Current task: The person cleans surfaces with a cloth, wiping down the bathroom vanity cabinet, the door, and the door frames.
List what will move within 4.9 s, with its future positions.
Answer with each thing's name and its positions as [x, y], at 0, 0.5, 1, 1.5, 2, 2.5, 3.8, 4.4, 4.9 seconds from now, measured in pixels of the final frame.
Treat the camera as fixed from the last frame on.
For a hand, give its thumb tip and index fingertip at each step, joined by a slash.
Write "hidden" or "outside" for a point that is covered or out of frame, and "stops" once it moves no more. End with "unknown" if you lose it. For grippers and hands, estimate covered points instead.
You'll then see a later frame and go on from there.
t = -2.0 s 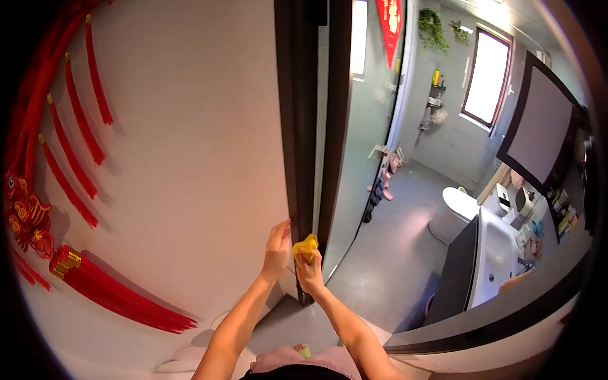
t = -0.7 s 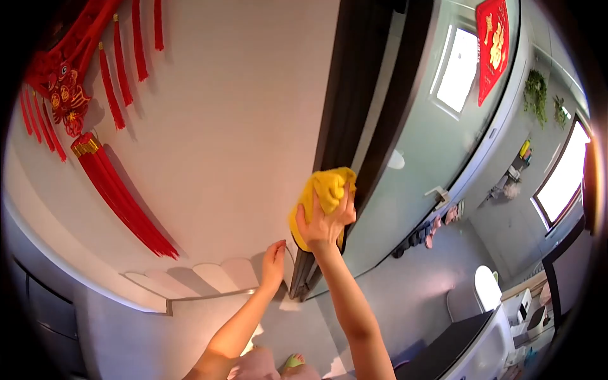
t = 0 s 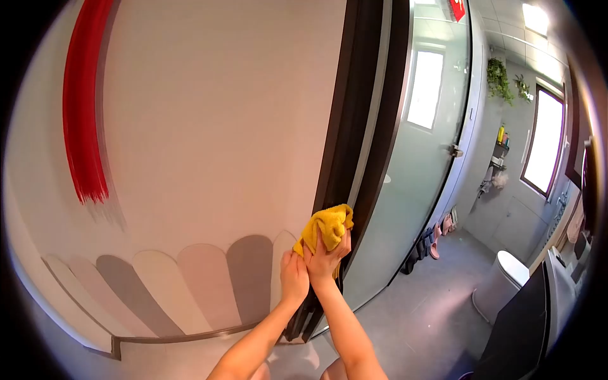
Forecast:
yellow cleaning cloth: [325, 231] [344, 149] [315, 269] [332, 219] [309, 304] [330, 260] [310, 322] [301, 337] [311, 341]
left hand: [299, 257]/[303, 256] [294, 268]/[301, 258] [286, 288]/[294, 285] [288, 287]/[297, 286] [284, 296]/[288, 290] [278, 294]/[286, 291] [284, 311]/[290, 308] [277, 316]/[283, 314] [295, 319]/[301, 307]
right hand: [305, 241]/[318, 227] [322, 147]/[341, 116] [305, 277]/[307, 264] [313, 215]/[335, 197] [296, 307]/[306, 297] [307, 257]/[333, 249] [297, 316]/[314, 314] [307, 332]/[311, 335] [314, 337]/[322, 330]

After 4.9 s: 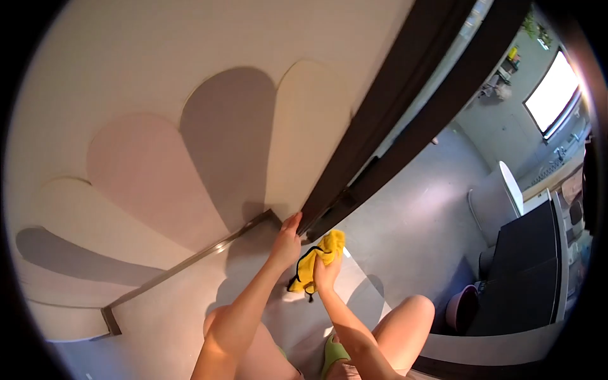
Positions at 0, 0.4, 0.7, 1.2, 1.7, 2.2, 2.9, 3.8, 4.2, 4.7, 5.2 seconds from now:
yellow cleaning cloth: [317, 260] [362, 205] [343, 237] [333, 210] [326, 228] [333, 229] [313, 248] [299, 247] [324, 232] [317, 236] [314, 239]
left hand: [293, 233]/[300, 213] [300, 233]/[300, 214] [299, 229]/[302, 213] [293, 227]/[305, 207] [295, 226]/[304, 204] [292, 232]/[306, 207] [280, 239]/[290, 217] [287, 242]/[294, 223] [284, 234]/[290, 217] [293, 229]/[298, 212] [291, 234]/[301, 223]
right hand: [320, 253]/[330, 242] [351, 196]/[383, 193] [329, 239]/[347, 226] [320, 225]/[334, 204] [317, 235]/[330, 209] [334, 235]/[339, 213] [307, 248]/[321, 233] [306, 234]/[303, 231] [340, 215]/[333, 210] [335, 210]/[331, 208] [332, 210]/[328, 209]

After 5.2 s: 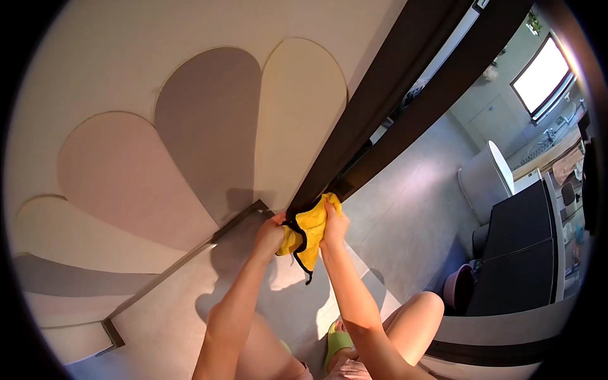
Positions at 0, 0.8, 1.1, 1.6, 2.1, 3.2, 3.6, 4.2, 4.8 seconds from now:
yellow cleaning cloth: [309, 231] [294, 238] [309, 232] [375, 185] [427, 136] hidden hidden hidden hidden
left hand: [285, 227]/[294, 215] [286, 238]/[290, 215] [280, 231]/[290, 214] [298, 235]/[305, 239] [389, 192]/[410, 190] unknown
right hand: [326, 200]/[321, 199] [288, 228]/[288, 223] [314, 227]/[312, 216] [360, 185]/[391, 164] [385, 135]/[452, 115] unknown

